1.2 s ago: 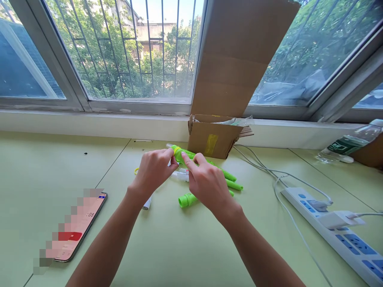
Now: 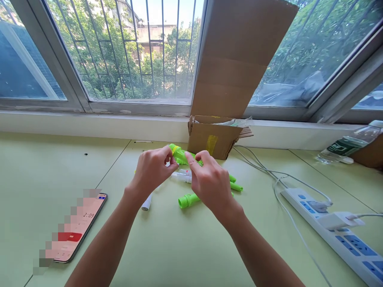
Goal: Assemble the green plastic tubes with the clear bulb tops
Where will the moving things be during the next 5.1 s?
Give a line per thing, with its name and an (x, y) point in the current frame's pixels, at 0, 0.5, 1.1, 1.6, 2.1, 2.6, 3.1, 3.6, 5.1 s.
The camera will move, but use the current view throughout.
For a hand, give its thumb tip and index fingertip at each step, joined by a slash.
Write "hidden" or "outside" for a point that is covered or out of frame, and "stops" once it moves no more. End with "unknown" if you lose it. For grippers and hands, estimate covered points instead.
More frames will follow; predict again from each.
green plastic tube: (186, 159) (189, 155) (190, 158) (192, 159) (192, 161) (192, 160) (194, 158) (194, 162) (192, 165)
yellow plastic ring: (175, 150) (178, 146) (178, 150) (180, 151) (181, 155) (179, 153) (182, 150) (181, 152) (179, 160)
left hand: (173, 160)/(174, 162) (175, 150)/(170, 142) (175, 158)/(173, 137) (178, 159)/(175, 139) (179, 160)/(179, 146) (178, 155)/(176, 141) (179, 154)/(178, 141) (179, 155)/(179, 143) (155, 165)/(162, 159)
right hand: (201, 168)/(186, 153) (196, 163)/(189, 149) (197, 166)/(188, 151) (195, 170)/(187, 152) (194, 174)/(187, 157) (194, 167)/(189, 154) (199, 164)/(192, 154) (200, 160)/(187, 162) (195, 169)/(190, 162)

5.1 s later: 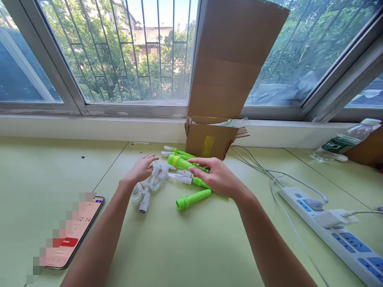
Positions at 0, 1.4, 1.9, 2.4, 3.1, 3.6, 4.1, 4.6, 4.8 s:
green plastic tube: (189, 166) (192, 163) (196, 156) (191, 163) (198, 166) (193, 163) (192, 158) (197, 156) (196, 156)
yellow plastic ring: (175, 161) (180, 159) (184, 152) (178, 160) (185, 163) (180, 162) (177, 151) (181, 149) (181, 149)
clear bulb top: hidden (151, 160) (163, 151) (157, 157) (166, 158) (166, 161) (160, 142) stops
left hand: (152, 166)/(160, 160) (148, 166)/(152, 160) (168, 160)/(163, 159) (167, 163)/(167, 156) (178, 156)/(178, 156) (174, 152)/(162, 166) (166, 148)/(163, 133) (166, 139)/(164, 132) (170, 144)/(166, 129)
right hand: (191, 170)/(186, 164) (195, 168)/(191, 162) (200, 165)/(196, 153) (200, 169)/(191, 158) (203, 173)/(194, 161) (208, 165)/(193, 159) (196, 167)/(190, 154) (200, 164)/(193, 150) (200, 165)/(194, 150)

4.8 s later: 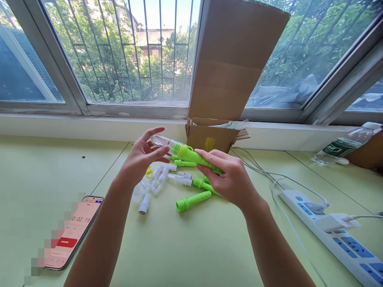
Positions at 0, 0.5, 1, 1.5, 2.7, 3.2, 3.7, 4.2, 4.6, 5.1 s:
green plastic tube: (197, 158) (201, 162) (197, 160) (184, 176) (171, 193) (173, 182) (163, 213) (179, 172) (186, 160) (182, 158)
yellow plastic ring: (182, 151) (185, 157) (182, 152) (170, 161) (165, 186) (169, 174) (169, 170) (170, 166) (177, 158) (176, 158)
clear bulb top: (162, 142) (167, 152) (166, 144) (154, 145) (151, 158) (153, 154) (136, 172) (153, 153) (166, 155) (167, 156)
left hand: (171, 146)/(167, 130) (171, 156)/(176, 146) (170, 142)/(169, 136) (164, 138)/(160, 137) (165, 148)/(155, 160) (173, 141)/(160, 159) (140, 183)/(140, 179) (164, 152)/(160, 154) (164, 159)/(160, 156) (165, 163)/(161, 164)
right hand: (201, 167)/(195, 151) (204, 169)/(197, 156) (200, 168)/(194, 154) (181, 175)/(173, 176) (157, 209)/(174, 207) (168, 185)/(175, 191) (148, 235)/(169, 236) (173, 177)/(176, 180) (188, 164)/(185, 160) (184, 160)/(182, 156)

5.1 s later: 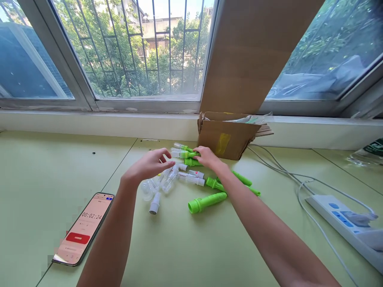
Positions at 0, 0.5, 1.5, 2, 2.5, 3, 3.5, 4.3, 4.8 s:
green plastic tube: (193, 163) (193, 163) (193, 163) (198, 165) (196, 163) (218, 162) (217, 170) stops
yellow plastic ring: hidden hidden (158, 167) (163, 165) (169, 164) (175, 162) (192, 157) (193, 162) (193, 161)
left hand: (177, 163)/(172, 163) (173, 166)/(167, 167) (189, 182)/(190, 177) (161, 173)/(163, 171) (159, 179)/(161, 178) (174, 167)/(173, 170) (193, 160)/(193, 158) (197, 160)/(190, 158) (199, 159)/(197, 159)
right hand: (194, 157)/(192, 154) (193, 159)/(194, 157) (206, 170)/(199, 166) (200, 168)/(193, 165) (198, 167)/(194, 162) (214, 168)/(208, 162) (214, 177)/(205, 172) (215, 176)/(207, 173) (214, 175)/(203, 167)

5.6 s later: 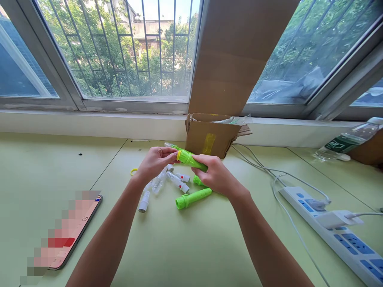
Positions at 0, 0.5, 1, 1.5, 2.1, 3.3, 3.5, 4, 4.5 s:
yellow plastic ring: (179, 155) (180, 153) (182, 155) (180, 156) (180, 161) (188, 152) (188, 151) (185, 152) (185, 154)
left hand: (182, 154)/(185, 153) (184, 154)/(188, 151) (183, 157)/(187, 152) (183, 155)/(185, 152) (195, 170)/(194, 161) (183, 157)/(186, 157) (181, 157)/(183, 158) (177, 157)/(176, 162) (178, 163)/(179, 167)
right hand: (195, 169)/(188, 167) (197, 168)/(189, 165) (199, 168)/(190, 164) (199, 168)/(193, 167) (195, 174)/(187, 172) (203, 166)/(194, 162) (202, 165)/(195, 164) (197, 167)/(194, 170) (194, 167)/(191, 170)

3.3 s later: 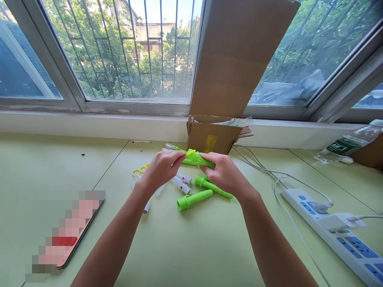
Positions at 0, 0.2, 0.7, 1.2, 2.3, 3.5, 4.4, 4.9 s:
green plastic tube: (200, 161) (201, 161) (197, 163) (195, 163) (199, 162) (198, 165) (197, 168) (199, 168)
yellow plastic ring: (190, 153) (190, 152) (187, 154) (187, 155) (190, 154) (190, 159) (187, 164) (189, 163)
left hand: (185, 158)/(188, 158) (183, 158)/(185, 159) (179, 158)/(178, 163) (179, 163)/(181, 168) (188, 159)/(188, 160) (189, 161)/(189, 154) (188, 159)/(186, 163) (190, 161)/(193, 161)
right hand: (205, 167)/(196, 163) (204, 166)/(197, 165) (199, 168)/(195, 171) (196, 168)/(193, 171) (198, 166)/(193, 166) (199, 172)/(193, 174) (200, 177)/(199, 181) (201, 175)/(201, 180)

